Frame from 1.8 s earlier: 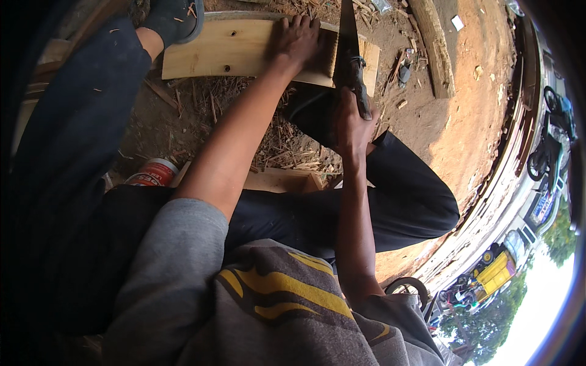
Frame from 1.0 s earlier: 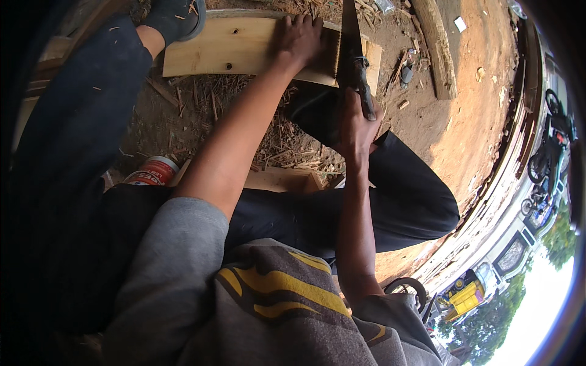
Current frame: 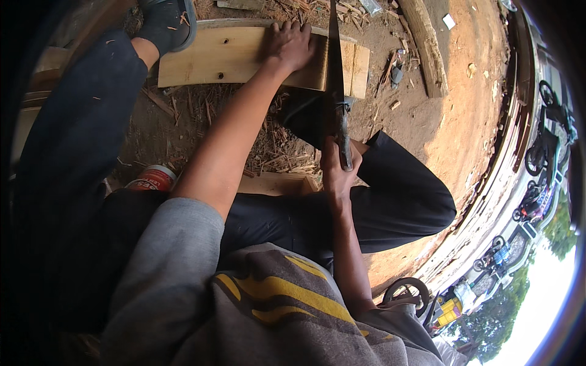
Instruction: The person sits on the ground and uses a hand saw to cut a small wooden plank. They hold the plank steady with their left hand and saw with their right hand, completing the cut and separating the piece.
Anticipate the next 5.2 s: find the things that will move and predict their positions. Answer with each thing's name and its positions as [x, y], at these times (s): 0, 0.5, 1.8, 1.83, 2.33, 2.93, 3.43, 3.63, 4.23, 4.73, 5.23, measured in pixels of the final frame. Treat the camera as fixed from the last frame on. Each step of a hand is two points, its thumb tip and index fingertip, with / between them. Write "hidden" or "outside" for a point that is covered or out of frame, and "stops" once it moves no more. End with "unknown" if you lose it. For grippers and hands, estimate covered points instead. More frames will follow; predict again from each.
hand saw: [337, 84] [332, 91] [337, 73] [338, 75] [337, 83] [338, 86] [343, 79] [339, 105] [337, 78] [340, 71] [337, 84]
left hand: [311, 41]/[304, 27] [314, 38]/[303, 27] [311, 37]/[302, 24] [311, 38]/[303, 26] [314, 64]/[312, 31] [289, 80]/[301, 51] [292, 69]/[306, 46] [291, 71]/[306, 48] [287, 77]/[303, 48] [287, 80]/[304, 48] [285, 74]/[304, 46]
right hand: [329, 133]/[326, 141] [324, 143]/[321, 150] [332, 121]/[328, 131] [332, 115]/[327, 124] [332, 132]/[328, 142] [332, 130]/[328, 137] [337, 127]/[332, 135] [336, 167]/[332, 172] [330, 122]/[327, 130] [333, 118]/[331, 128] [332, 139]/[328, 148]

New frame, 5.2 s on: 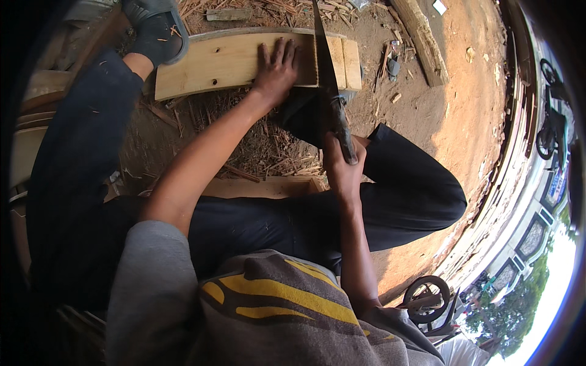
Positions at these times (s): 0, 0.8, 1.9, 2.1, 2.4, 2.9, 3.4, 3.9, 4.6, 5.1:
hand saw: [329, 81] [329, 83] [332, 69] [333, 99] [330, 77] [331, 99] [327, 88] [330, 70] [330, 94] [330, 75]
right hand: [329, 136]/[327, 146] [329, 140]/[326, 148] [332, 119]/[330, 131] [332, 154]/[331, 162] [332, 130]/[328, 140] [333, 156]/[329, 163] [330, 147]/[327, 156] [331, 120]/[330, 130] [331, 153]/[328, 161] [332, 123]/[331, 136]

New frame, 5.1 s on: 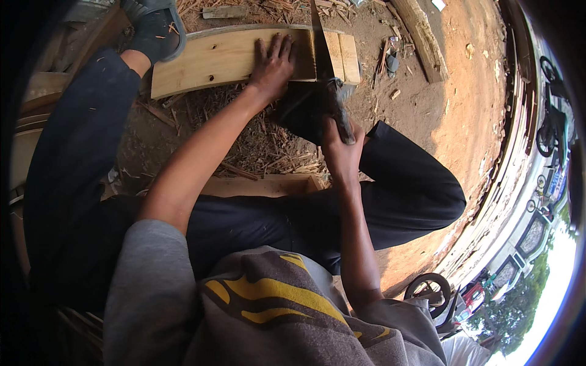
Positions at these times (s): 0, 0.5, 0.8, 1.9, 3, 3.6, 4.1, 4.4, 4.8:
hand saw: [326, 71] [326, 68] [326, 83] [327, 96] [328, 78] [325, 81] stops
light wooden plank with two knots: [252, 56] [252, 56] [252, 56] [252, 57] [265, 53] stops
left hand: [279, 72]/[293, 44] [279, 72]/[292, 43] [278, 72]/[292, 43] [277, 73]/[291, 44] [157, 46]/[167, 25] [196, 9]/[197, 2] [156, 38]/[163, 24] [171, 25]/[179, 16] [173, 16]/[181, 10]
right hand: [328, 120]/[327, 133] [330, 112]/[331, 126] [331, 138]/[331, 150] [327, 159]/[325, 167] [328, 133]/[328, 143] [325, 136]/[326, 143] stops

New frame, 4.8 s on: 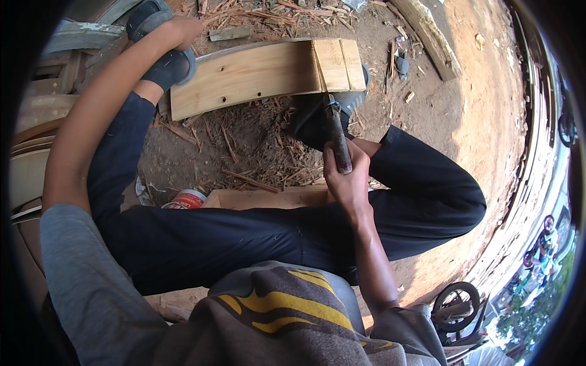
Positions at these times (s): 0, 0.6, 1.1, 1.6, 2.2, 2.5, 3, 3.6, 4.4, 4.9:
hand saw: [328, 94] [326, 95] [327, 95] [325, 95] [324, 95] [325, 96] [332, 92] [327, 75] [331, 84] [327, 75]
light wooden plank with two knots: [266, 70] [266, 70] [266, 70] [266, 70] [266, 70] [266, 70] [262, 71] [251, 71] [255, 71] [256, 73]
left hand: [181, 41]/[187, 35] [180, 47]/[189, 39] [172, 57]/[170, 38] [193, 30]/[198, 20] [176, 47]/[177, 43] [179, 50]/[181, 49] [248, 57]/[243, 34] [290, 80]/[292, 48] stops
right hand: [329, 148]/[332, 153] [327, 148]/[331, 154] [326, 149]/[330, 154] [325, 149]/[328, 153] [326, 149]/[329, 152] [326, 149]/[328, 150] [342, 148]/[341, 158] [343, 123]/[339, 133] [344, 141]/[344, 152] [335, 126]/[335, 136]

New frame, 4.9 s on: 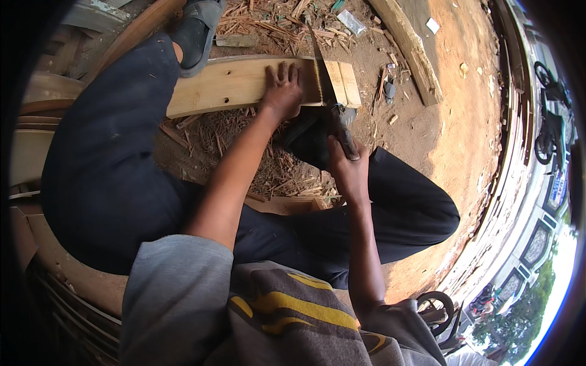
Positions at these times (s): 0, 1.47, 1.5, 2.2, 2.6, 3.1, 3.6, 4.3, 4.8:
hand saw: [330, 95] [328, 102] [328, 93] [331, 120] [332, 117] [333, 118] [328, 95] [337, 128] [336, 114]
right hand: [332, 141]/[330, 151] [336, 151]/[336, 164] [335, 142]/[335, 155] [335, 177]/[332, 187] [337, 176]/[334, 183] [337, 178]/[334, 186] [329, 142]/[329, 154] [340, 182]/[334, 188] [339, 172]/[338, 181]

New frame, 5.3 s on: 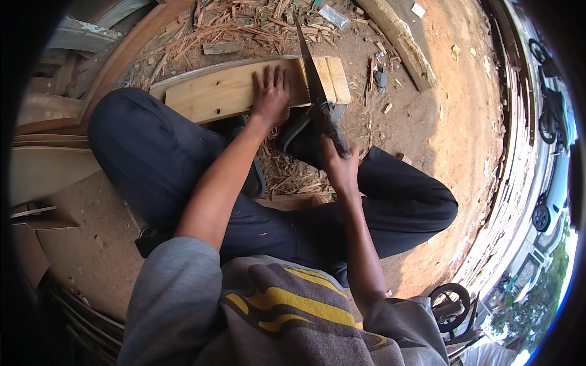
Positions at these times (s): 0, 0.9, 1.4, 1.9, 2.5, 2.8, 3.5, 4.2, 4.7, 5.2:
hand saw: [317, 91] [316, 89] [317, 100] [324, 123] [314, 87] [343, 139] [482, 155] [477, 1] outside outside
light wooden plank with two knots: [254, 86] [252, 88] [252, 88] [251, 86] [251, 84] [252, 86] outside outside outside outside
left hand: [280, 100]/[284, 70] [278, 101]/[282, 71] [278, 104]/[282, 74] [279, 100]/[282, 71] [278, 98]/[282, 67] [278, 98]/[282, 68] outside [278, 5]/outside [274, 16]/outside outside
right hand: [325, 144]/[325, 153] [328, 133]/[325, 143] [328, 156]/[328, 169] [336, 181]/[333, 191] [322, 132]/[323, 146] [369, 200]/[367, 211] [471, 222]/[458, 242] [486, 74]/[473, 84] [442, 71]/[420, 80] [452, 49]/[426, 56]

